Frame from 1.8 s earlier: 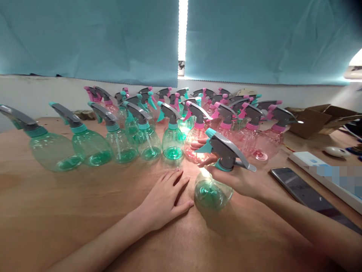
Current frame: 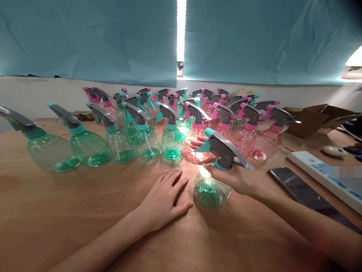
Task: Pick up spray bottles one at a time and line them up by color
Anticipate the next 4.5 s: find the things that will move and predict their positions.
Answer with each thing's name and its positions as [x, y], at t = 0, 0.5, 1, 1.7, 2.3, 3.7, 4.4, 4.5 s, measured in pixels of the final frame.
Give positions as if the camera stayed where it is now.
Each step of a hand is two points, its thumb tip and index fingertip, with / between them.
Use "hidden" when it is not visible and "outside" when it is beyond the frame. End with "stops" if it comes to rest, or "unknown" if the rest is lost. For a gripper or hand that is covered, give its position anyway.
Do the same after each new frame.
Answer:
pale green spray bottle with grey trigger head: [215, 179] [215, 179] [215, 179] [217, 178] [190, 188] outside [9, 164] [10, 164]
pale green spray bottle with grey trigger head: [47, 147] [47, 147] [47, 147] [47, 147] [47, 147] [26, 163] hidden hidden
left hand: [192, 204]/[189, 180] [192, 205]/[190, 180] [192, 205]/[191, 180] [192, 203]/[190, 179] [189, 217]/[182, 173] [8, 171]/outside [21, 163]/outside [21, 163]/outside
right hand: [207, 164]/[205, 170] [207, 167]/[192, 162] [207, 164]/[194, 165] [209, 166]/[193, 152] [180, 169]/[168, 152] [13, 169]/[42, 149] unknown

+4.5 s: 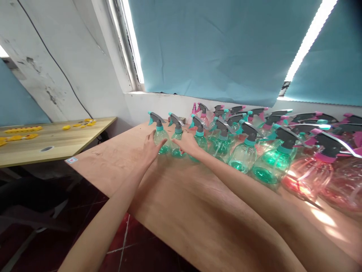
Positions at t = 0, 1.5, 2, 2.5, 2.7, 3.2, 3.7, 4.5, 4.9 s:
pale green spray bottle with grey trigger head: [162, 138] [194, 137] stops
pale green spray bottle with grey trigger head: hidden [359, 231] outside outside outside outside outside outside outside
left hand: [166, 139]/[155, 129] outside/[338, 210] outside/[355, 212] [329, 263]/[335, 215] [329, 264]/[326, 213] [326, 260]/[325, 214] [330, 260]/[324, 220] [332, 259]/[336, 224] [330, 259]/[328, 221]

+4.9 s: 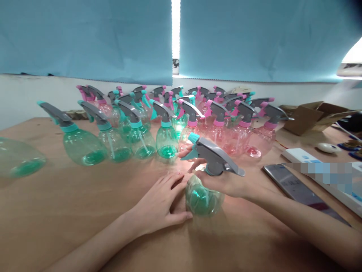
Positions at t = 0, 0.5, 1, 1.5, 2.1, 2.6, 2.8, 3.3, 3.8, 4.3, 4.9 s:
right hand: [197, 174]/[178, 151] [201, 173]/[195, 165] [199, 170]/[192, 169] [197, 170]/[191, 165] [196, 170]/[194, 168] [194, 174]/[181, 156] [194, 174]/[180, 158] [197, 174]/[186, 168] [200, 172]/[190, 165] [196, 169]/[183, 159] [194, 169]/[177, 142]

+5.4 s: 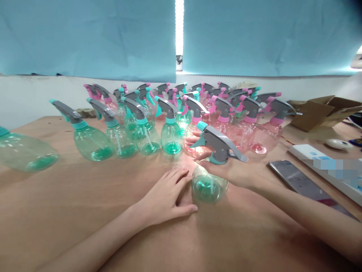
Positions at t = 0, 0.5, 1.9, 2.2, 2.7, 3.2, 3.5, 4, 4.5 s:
left hand: [197, 211]/[197, 178] [197, 211]/[196, 177] [195, 205]/[193, 174] [195, 205]/[194, 174] [195, 205]/[193, 175] [194, 205]/[193, 175] [194, 205]/[193, 175] [194, 204]/[193, 173] [193, 199]/[192, 171]
right hand: [199, 162]/[184, 142] [202, 162]/[187, 149] [205, 160]/[199, 157] [201, 157]/[197, 157] [201, 159]/[190, 151] [200, 158]/[192, 152] [204, 160]/[197, 155] [207, 159]/[203, 156] [199, 157]/[192, 148]

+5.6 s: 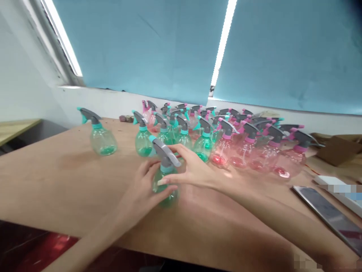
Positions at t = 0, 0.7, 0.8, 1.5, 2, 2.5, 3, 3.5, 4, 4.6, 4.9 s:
pale green spray bottle with grey trigger head: [166, 178] [122, 145] [123, 144] [123, 141] [123, 142] [122, 137] stops
deeper green spray bottle with grey trigger head: [144, 138] [144, 138] [144, 138] [145, 140] [144, 142] [143, 156] [175, 182] [237, 193] [243, 181] [243, 173] [243, 173]
left hand: [173, 183]/[170, 166] [127, 145]/[118, 135] [127, 144]/[118, 135] [126, 142]/[118, 134] [125, 141]/[118, 134] [124, 151]/[118, 142] [180, 208]/[173, 172] [242, 226]/[235, 175] [231, 214]/[229, 176] [217, 202]/[217, 175] [217, 201]/[216, 175]
right hand: [161, 181]/[161, 151] [138, 141]/[146, 133] [137, 140]/[146, 133] [136, 140]/[144, 133] [135, 141]/[140, 138] [133, 159]/[145, 145] [169, 194]/[178, 180] [226, 185]/[222, 173] [237, 170]/[223, 157] [238, 163]/[224, 148] [239, 164]/[234, 160]

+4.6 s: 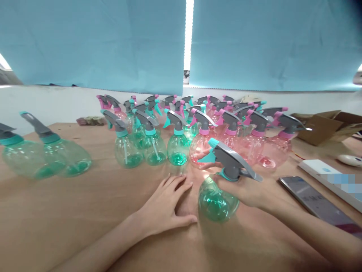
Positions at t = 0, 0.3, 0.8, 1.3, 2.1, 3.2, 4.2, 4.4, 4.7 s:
right hand: [213, 177]/[192, 157] [215, 177]/[208, 173] [214, 173]/[205, 166] [213, 171]/[209, 170] [214, 173]/[209, 170] [211, 174]/[208, 171] [212, 174]/[208, 177] [211, 175]/[210, 178] [209, 173]/[206, 179]

